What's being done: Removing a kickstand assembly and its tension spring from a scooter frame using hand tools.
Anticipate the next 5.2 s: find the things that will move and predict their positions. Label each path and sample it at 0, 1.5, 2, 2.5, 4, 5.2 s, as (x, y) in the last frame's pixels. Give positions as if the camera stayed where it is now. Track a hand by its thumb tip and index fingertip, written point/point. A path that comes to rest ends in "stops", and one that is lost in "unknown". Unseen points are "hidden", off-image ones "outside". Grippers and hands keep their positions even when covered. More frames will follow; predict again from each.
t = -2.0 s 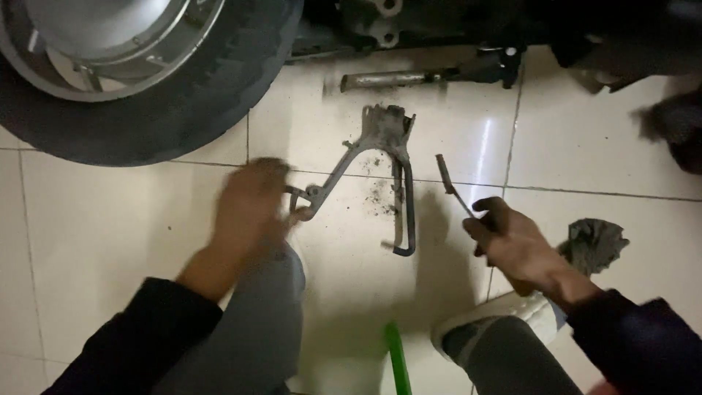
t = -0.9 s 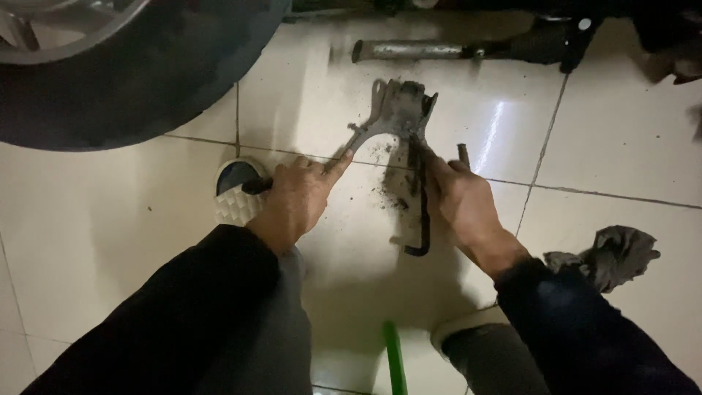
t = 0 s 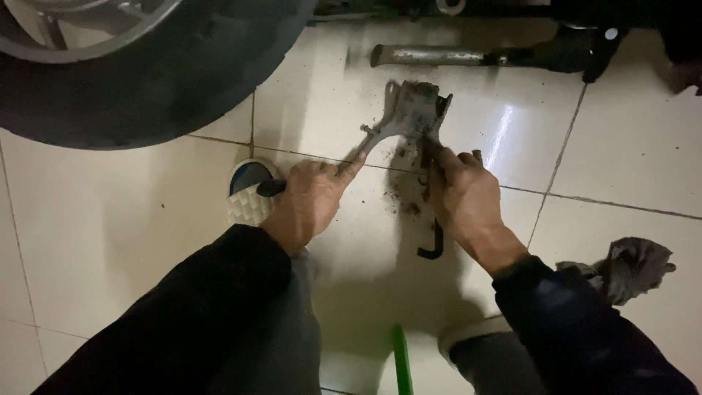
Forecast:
yellow-handled screwdriver: (438, 165) (430, 147) (433, 142) (431, 133) (436, 127) (439, 128)
left hand: (332, 195)/(362, 156) (332, 187)/(362, 155) (319, 193)/(346, 152) (325, 171)/(306, 158) (330, 185)/(361, 154) (328, 187)/(359, 157)
right hand: (436, 175)/(436, 164) (437, 168)/(431, 151) (439, 163)/(429, 137) (427, 165)/(423, 130) (440, 142)/(438, 137) (434, 140)/(434, 123)

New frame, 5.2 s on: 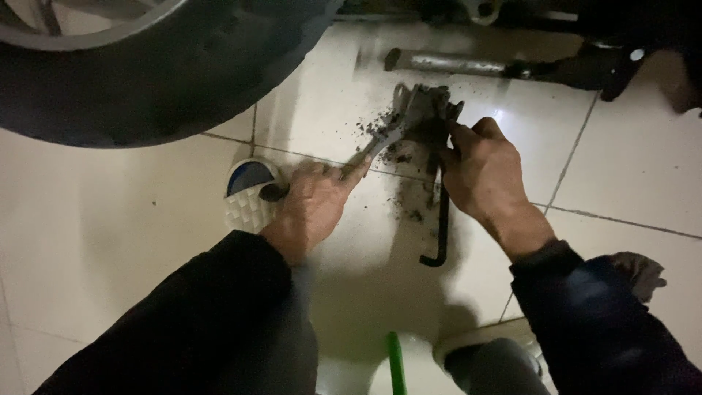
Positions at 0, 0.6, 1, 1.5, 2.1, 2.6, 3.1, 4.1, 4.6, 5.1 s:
yellow-handled screwdriver: (452, 138) (456, 138) (454, 143) (445, 147) (447, 154) (452, 148) (453, 151) (449, 153) (453, 152) (452, 147)
right hand: (446, 150)/(447, 133) (444, 148)/(451, 137) (442, 147)/(449, 143) (441, 163)/(442, 149) (440, 176)/(441, 142) (443, 171)/(454, 144) (439, 158)/(453, 134) (441, 163)/(453, 149) (432, 154)/(444, 144) (439, 153)/(444, 144)

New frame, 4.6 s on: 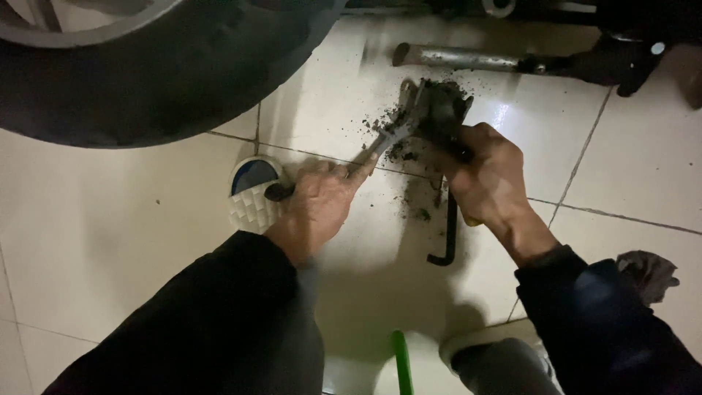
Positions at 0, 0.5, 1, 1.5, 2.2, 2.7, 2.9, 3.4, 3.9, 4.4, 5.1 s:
yellow-handled screwdriver: (460, 150) (458, 145) (449, 152) (456, 154) (462, 185) (457, 188) (459, 182) (445, 179) (437, 175) (433, 172) (442, 176)
right hand: (439, 152)/(451, 142) (446, 152)/(451, 142) (426, 156)/(430, 145) (441, 173)/(447, 162) (442, 181)/(450, 166) (441, 213)/(448, 173) (446, 198)/(448, 175) (434, 203)/(439, 173) (439, 202)/(427, 162) (435, 203)/(427, 161) (431, 200)/(434, 163)

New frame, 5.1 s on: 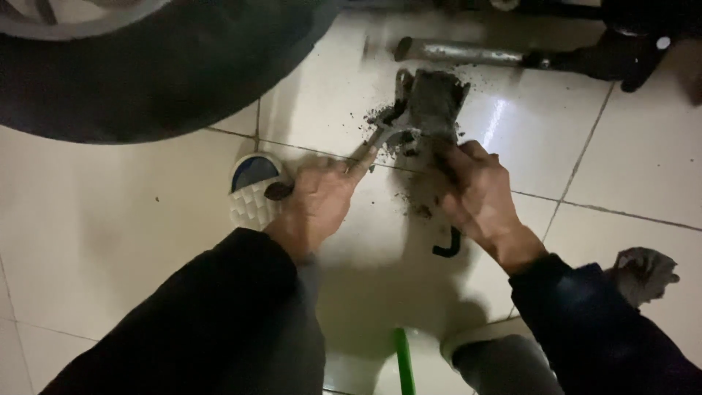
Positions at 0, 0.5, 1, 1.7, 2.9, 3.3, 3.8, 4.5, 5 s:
dirty metal kickstand: (422, 124) (425, 121) (423, 124) (426, 118) (423, 136) (444, 143) (441, 131) (413, 123) (406, 120)
yellow-handled screwdriver: (446, 171) (439, 166) (436, 161) (443, 144) (494, 239) (514, 238) (475, 226) (470, 176) (511, 172)
metal tension spring: hidden hidden hidden hidden (441, 157) (441, 157) (447, 154) (455, 150) (508, 153)
left hand: (343, 184)/(376, 151) (342, 185)/(375, 150) (345, 189)/(373, 152) (344, 188)/(374, 150) (340, 207)/(348, 192) (372, 232)/(365, 197) (399, 226)/(394, 220) (402, 213)/(398, 225) (396, 207)/(393, 217)
right hand: (435, 196)/(438, 158) (432, 191)/(432, 163) (421, 179)/(428, 149) (427, 175)/(432, 149) (456, 223)/(464, 223) (473, 198)/(487, 220) (459, 180)/(452, 196) (436, 164)/(457, 175) (487, 169)/(507, 173)

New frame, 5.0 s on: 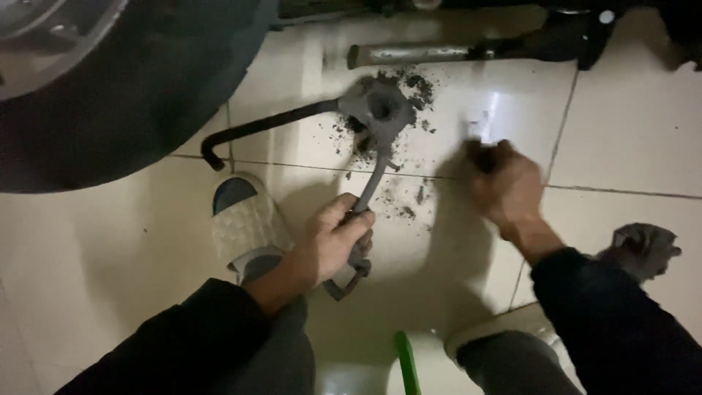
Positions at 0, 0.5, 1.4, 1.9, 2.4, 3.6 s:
dirty metal kickstand: (370, 127) (373, 127) (376, 127) (379, 129) (380, 126) (392, 134)
yellow-handled screwdriver: (488, 165) (433, 200) (429, 169) (426, 156) (469, 155) (490, 146)
metal tension spring: (476, 148) (494, 144) (494, 144) (494, 144) (494, 144) hidden
left hand: (370, 215)/(370, 225) (380, 209)/(377, 223) (386, 212)/(379, 225) (387, 210)/(382, 221) (384, 210)/(379, 224) (393, 222)/(391, 214)
right hand: (464, 164)/(484, 167) (426, 207)/(428, 197) (445, 183)/(440, 188) (444, 182)/(435, 168) (429, 161)/(430, 149) (448, 143)/(439, 146)

